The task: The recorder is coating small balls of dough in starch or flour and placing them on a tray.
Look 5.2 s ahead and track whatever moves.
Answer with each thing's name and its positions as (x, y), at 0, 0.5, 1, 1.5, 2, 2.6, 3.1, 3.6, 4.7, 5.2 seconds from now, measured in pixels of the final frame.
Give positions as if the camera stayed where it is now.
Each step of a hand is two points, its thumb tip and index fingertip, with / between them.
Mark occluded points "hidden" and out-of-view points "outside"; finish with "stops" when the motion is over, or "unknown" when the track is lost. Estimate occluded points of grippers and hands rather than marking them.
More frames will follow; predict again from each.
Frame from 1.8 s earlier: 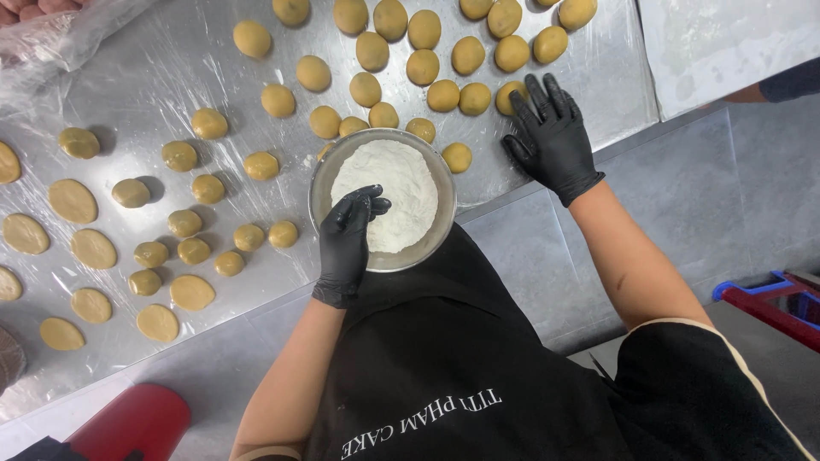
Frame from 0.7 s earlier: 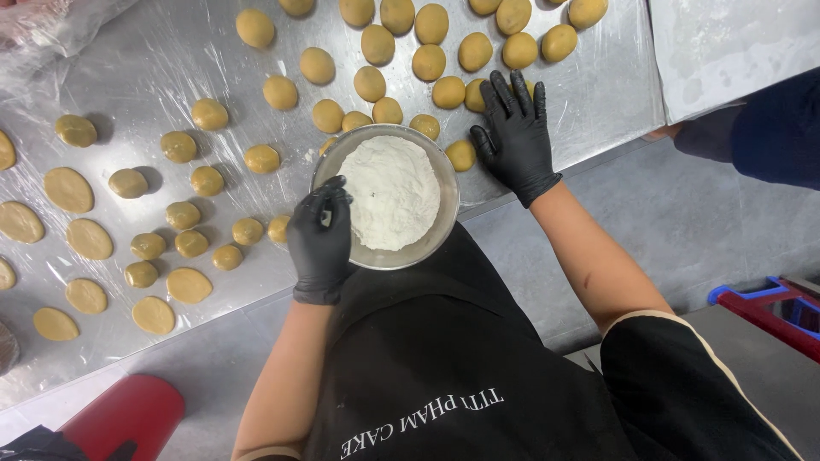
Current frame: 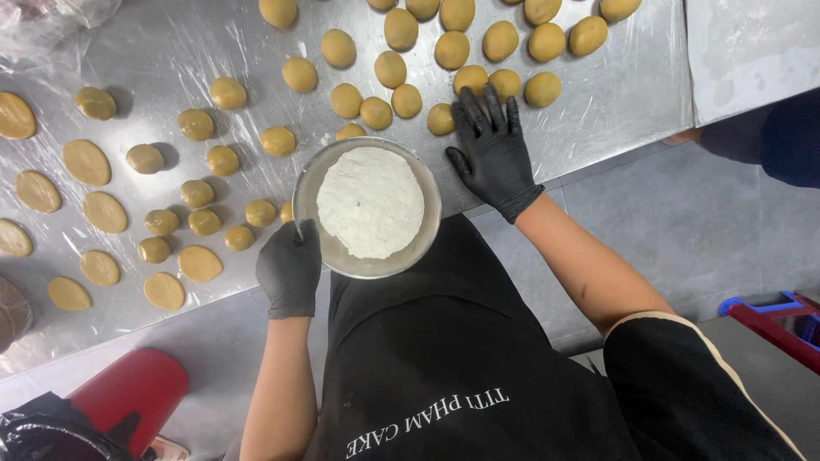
metal bowl of flour: (368, 207) (360, 209) (341, 221) stops
left hand: (311, 222)/(304, 245) (304, 226)/(302, 243) (293, 227)/(270, 211) (360, 220)/(352, 223) (351, 228)/(355, 209) (357, 221)/(354, 216) (359, 223)/(358, 215) (356, 227)/(357, 216) (358, 229)/(360, 218) (360, 232)/(362, 221)
right hand: (449, 149)/(457, 102) (443, 163)/(439, 122) (448, 137)/(447, 100) (470, 133)/(462, 105) (448, 136)/(449, 98) (458, 143)/(465, 104) (429, 162)/(459, 114) (510, 123)/(540, 83) (538, 97)/(559, 60) (515, 52)/(530, 12)

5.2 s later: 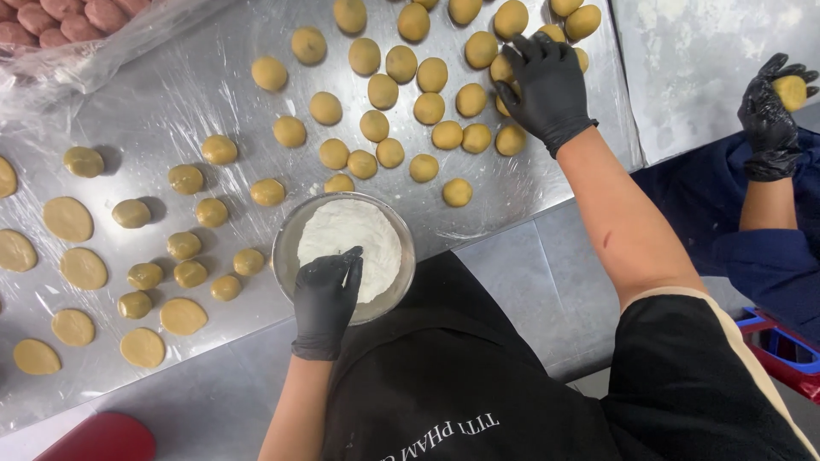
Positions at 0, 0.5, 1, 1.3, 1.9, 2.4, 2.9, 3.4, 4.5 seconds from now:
right hand: (501, 86)/(513, 50) (489, 71)/(509, 42) (468, 63)/(499, 33) (477, 68)/(475, 21) (469, 64)/(492, 44) (563, 89)/(593, 65) (563, 85)/(583, 60) (567, 76)/(588, 49) (536, 79)/(536, 63)

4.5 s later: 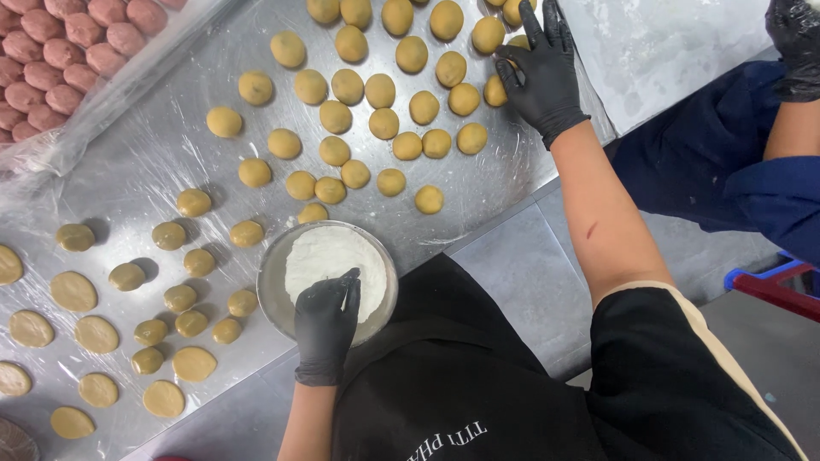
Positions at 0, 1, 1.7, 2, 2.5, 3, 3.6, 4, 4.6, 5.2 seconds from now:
metal bowl of flour: (327, 284) (327, 284) (327, 284) (327, 284) (327, 284) (327, 284) (337, 258) (345, 243) stops
glossy yellow dough ball: (246, 233) (246, 233) (246, 233) (246, 233) (246, 233) (246, 233) (246, 233) (248, 193) (223, 221) (283, 270)
left hand: (356, 283)/(356, 272) (355, 284)/(357, 272) (339, 284)/(348, 261) (336, 275)/(336, 259) (318, 290)/(316, 260) (272, 287)/(303, 259) (298, 318)/(309, 295) (211, 364)/(218, 347) (199, 327)/(212, 300) (248, 267)/(283, 250)
right hand: (502, 67)/(500, 50) (503, 50)/(514, 28) (512, 116)/(521, 78) (508, 128)/(511, 96) (387, 248)/(370, 240) (287, 367)/(244, 339) (325, 291)/(314, 269) (250, 216)/(241, 175) (227, 231)/(216, 211) (367, 247)/(355, 220)

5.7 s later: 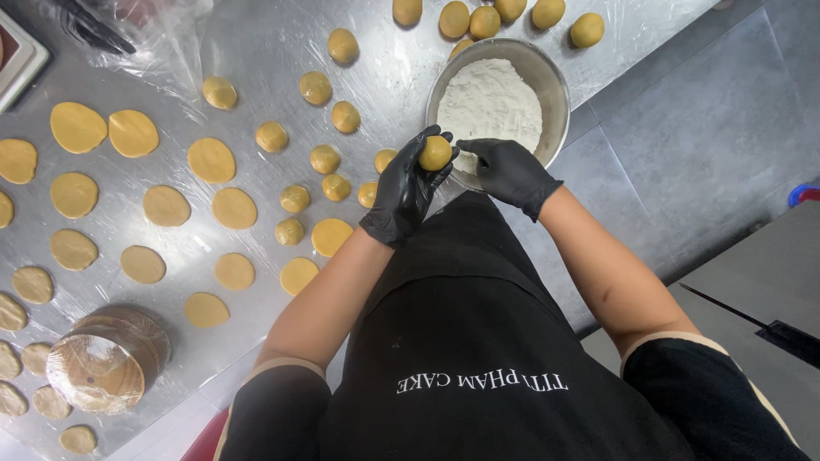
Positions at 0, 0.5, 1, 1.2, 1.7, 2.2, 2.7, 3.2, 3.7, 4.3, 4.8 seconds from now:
glossy yellow dough ball: (434, 152) (464, 142) (457, 144) (444, 138) (456, 138) (459, 128) (444, 121) (459, 127) (468, 128) (463, 137) (483, 133)
left hand: (419, 140)/(439, 128) (454, 129)/(467, 121) (446, 130)/(461, 123) (428, 126)/(443, 115) (443, 126)/(456, 119) (440, 123)/(457, 119) (427, 113)/(438, 101) (444, 123)/(445, 105) (454, 125)/(460, 111) (452, 127)/(456, 119) (477, 124)/(473, 111)
right hand: (462, 177)/(458, 156) (501, 171)/(477, 137) (502, 148)/(488, 120) (477, 176)/(460, 152) (486, 177)/(463, 148) (488, 163)/(474, 129) (480, 159)/(462, 136) (498, 165)/(485, 135) (482, 160)/(480, 118) (482, 162)/(478, 145) (475, 154)/(482, 120)

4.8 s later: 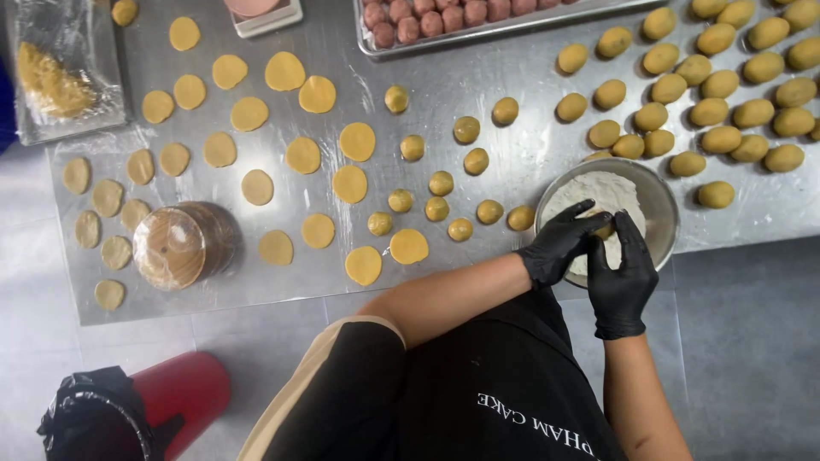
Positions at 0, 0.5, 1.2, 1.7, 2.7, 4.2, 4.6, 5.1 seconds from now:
glossy yellow dough ball: (602, 227) (575, 209) (584, 209) (580, 208) (589, 208) (570, 216) (571, 206) (600, 229)
left hand: (600, 217)/(600, 205) (572, 203)/(577, 188) (578, 200)/(588, 189) (574, 199)/(584, 187) (584, 193)/(604, 192) (573, 199)/(584, 193) (564, 181)/(582, 181) (598, 200)/(620, 211)
right hand: (595, 238)/(618, 214) (624, 241)/(621, 218) (607, 246)/(613, 213) (620, 241)/(624, 207) (612, 247)/(633, 210) (614, 243)/(607, 220) (605, 253)/(591, 232) (606, 262)/(609, 231)

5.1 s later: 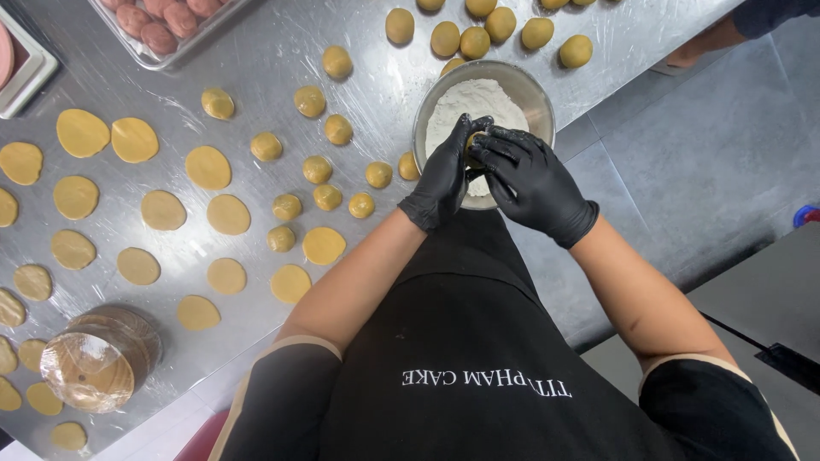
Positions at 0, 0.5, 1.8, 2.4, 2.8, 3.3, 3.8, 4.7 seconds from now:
glossy yellow dough ball: (474, 147) (481, 154) (475, 147) (482, 150) (474, 151) (462, 163) (455, 140) (467, 140)
left hand: (461, 119)/(488, 119) (470, 136)/(491, 127) (459, 122)/(488, 123) (462, 128)/(486, 129) (455, 128)/(478, 130) (450, 133)/(469, 125) (443, 127)/(457, 112) (456, 123)/(473, 112)
right hand: (490, 178)/(476, 149) (482, 170)/(481, 132) (501, 171)/(477, 150) (480, 173)/(481, 125) (468, 162)/(464, 123) (462, 176)/(454, 146) (481, 169)/(476, 162) (482, 180)/(476, 141)

